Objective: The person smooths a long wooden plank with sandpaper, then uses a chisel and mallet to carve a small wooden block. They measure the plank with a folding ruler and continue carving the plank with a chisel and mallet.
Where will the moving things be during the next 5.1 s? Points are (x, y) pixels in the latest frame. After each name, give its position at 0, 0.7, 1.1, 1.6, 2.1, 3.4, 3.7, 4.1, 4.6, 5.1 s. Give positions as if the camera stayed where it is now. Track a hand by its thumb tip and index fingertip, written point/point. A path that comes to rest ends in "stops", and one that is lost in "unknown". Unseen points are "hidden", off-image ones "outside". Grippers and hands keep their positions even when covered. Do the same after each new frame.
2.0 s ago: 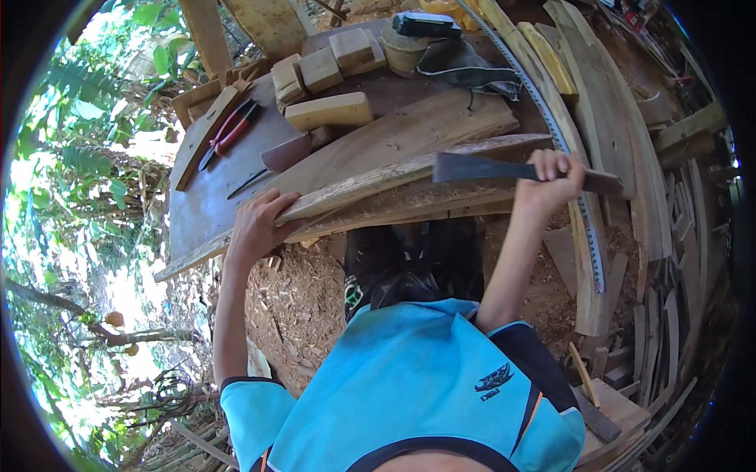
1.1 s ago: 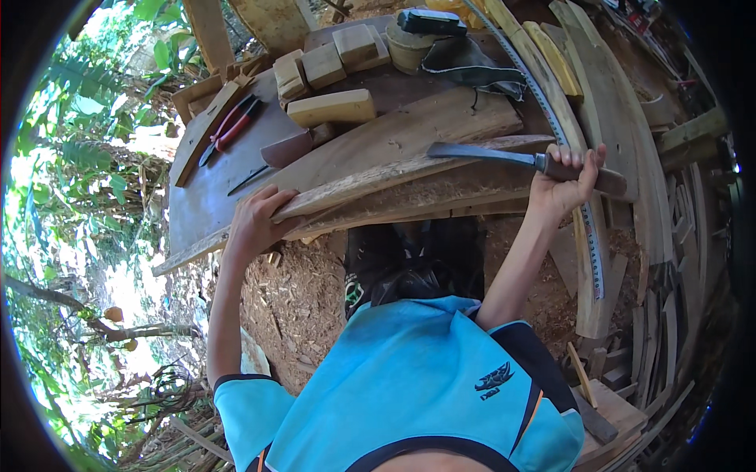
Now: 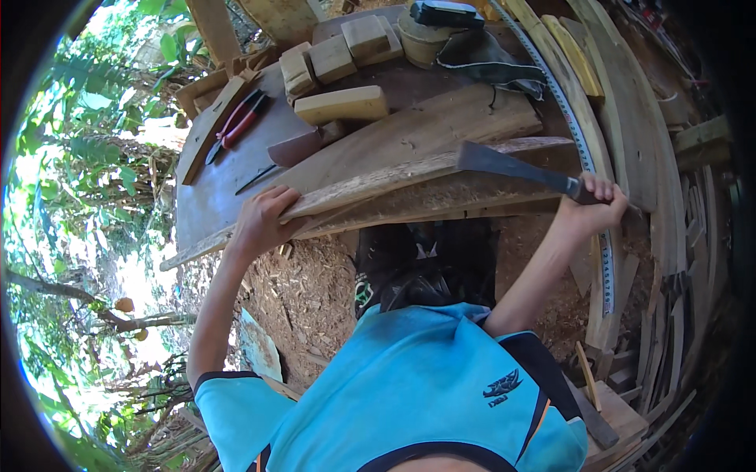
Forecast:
long tapered wooden plank: (369, 185) (368, 184) (364, 188) (366, 183) (360, 188) (329, 203) (334, 196) (340, 192) (344, 195) (336, 193)
wide-bladed chisel knife with wooden handle: (549, 178) (530, 174) (503, 175) (502, 179) (518, 176) (505, 128) (563, 171) (542, 172) (478, 166) (536, 168)
left hand: (302, 219)/(296, 201) (310, 218)/(303, 201) (310, 218)/(302, 198) (303, 214)/(299, 195) (306, 216)/(301, 196) (381, 187)/(392, 157) (327, 201)/(325, 173) (324, 207)/(316, 186) stops
right hand: (601, 175)/(599, 192) (610, 165)/(602, 180) (586, 158)/(582, 176) (578, 158)/(573, 175) (607, 171)/(602, 185) (600, 124)/(580, 127) (648, 153)/(626, 162) (607, 137)/(613, 152) (558, 120)/(573, 130) (594, 131)/(603, 146)

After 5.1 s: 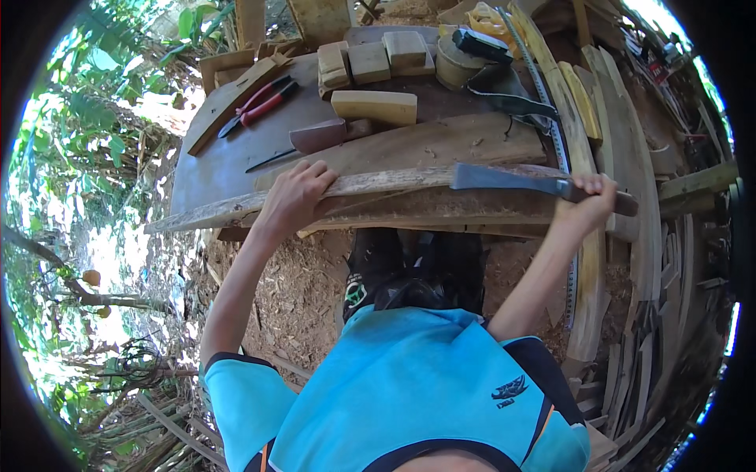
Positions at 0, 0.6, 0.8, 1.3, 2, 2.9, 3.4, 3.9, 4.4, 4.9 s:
long tapered wooden plank: (360, 185) (364, 184) (368, 181) (363, 177) (365, 164) (350, 191) (350, 191) (350, 191) (372, 184) (373, 183)
wide-bladed chisel knife with wooden handle: (548, 185) (546, 182) (526, 178) (514, 179) (547, 181) (525, 115) (506, 120) stops
round sandpaper disc: (318, 136) (318, 136) (318, 136) (318, 136) (318, 136) (313, 136) (313, 139) (450, 116) (429, 175) (449, 178)
left hand: (338, 199)/(331, 178) (336, 199)/(333, 177) (336, 199)/(333, 177) (340, 195)/(328, 175) (337, 189)/(329, 171) (317, 133)/(306, 130) (296, 138)/(292, 118) (335, 195)/(334, 152) (343, 196)/(344, 173) (336, 198)/(339, 174)
right hand: (593, 164)/(598, 177) (598, 167)/(602, 184) (583, 164)/(593, 174) (581, 168)/(581, 185) (595, 182)/(591, 197) (576, 108)/(566, 110) (503, 121)/(506, 111) (451, 145)/(441, 115) (424, 181)/(424, 159) (443, 185)/(446, 165)

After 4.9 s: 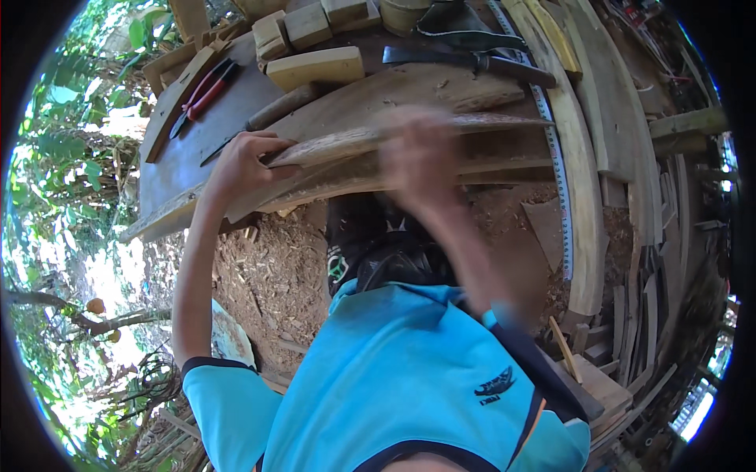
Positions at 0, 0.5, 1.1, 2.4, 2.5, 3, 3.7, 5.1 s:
long tapered wooden plank: (328, 147) (335, 145) (332, 122) (343, 119) (331, 126) (298, 132) (286, 138) (269, 173)
round sandpaper disc: (413, 130) (500, 113) (379, 101) (497, 76) (375, 121) (358, 88) (274, 137) (198, 193)
left hand: (295, 170)/(294, 144) (294, 170)/(295, 143) (297, 164)/(278, 139) (300, 160)/(279, 135) (301, 162)/(278, 130) (404, 136)/(392, 71) (303, 145)/(276, 110) (236, 178)/(230, 168)
right hand: (408, 138)/(408, 116) (461, 126)/(471, 104) (359, 129)/(379, 87) (421, 117)/(431, 75) (371, 152)/(364, 105) (397, 144)/(377, 102) (434, 129)/(445, 88) (453, 133)/(464, 116)

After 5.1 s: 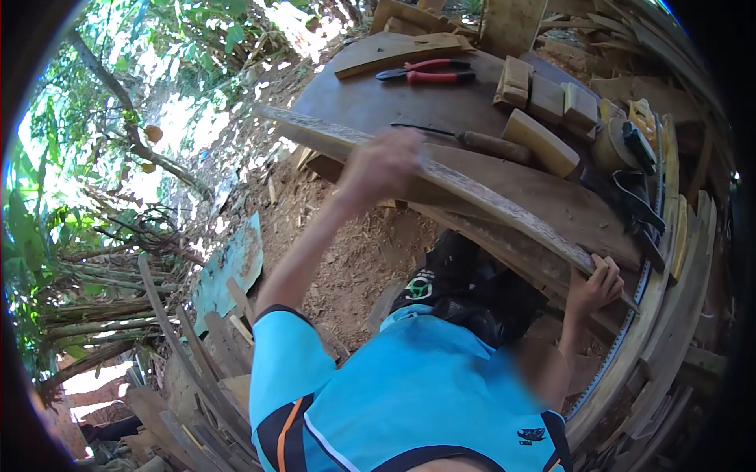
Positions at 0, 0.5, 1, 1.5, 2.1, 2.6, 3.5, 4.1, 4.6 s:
long tapered wooden plank: (439, 179) (455, 175) (461, 157) (467, 164) (511, 184) (508, 183) (502, 179) (509, 188) (504, 183)
round sandpaper disc: (396, 151) (319, 119) (422, 133) (435, 149) (451, 111) stops
dark folded sandpaper sheet: (635, 201) (635, 201) (635, 201) (635, 201) (638, 193) (644, 262) (547, 200) (585, 221) (557, 220)
left hand: (417, 162)/(416, 150) (334, 116)/(334, 104) (425, 142)/(426, 125) (442, 166)/(442, 131) (489, 169)/(497, 121) (498, 196)/(501, 149) (498, 194)/(497, 149) (487, 197)/(490, 151) (489, 199)/(492, 152)
right hand: (578, 260)/(596, 256) (581, 256)/(598, 246) (583, 265)/(601, 232) (577, 267)/(597, 232) (625, 204)/(639, 194) (661, 279)/(667, 268) (534, 221)/(554, 195) (571, 240)/(593, 223) (556, 212)/(565, 205)

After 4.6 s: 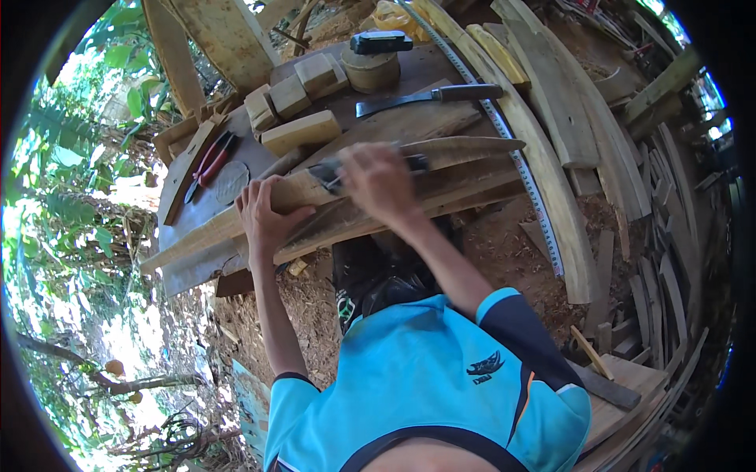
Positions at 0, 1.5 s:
long tapered wooden plank: (310, 186) (286, 197)
dark folded sandpaper sheet: (360, 169) (330, 181)
left hand: (311, 208)/(279, 178) (322, 208)/(316, 183)
right hand: (355, 164)/(358, 152) (394, 176)/(380, 160)

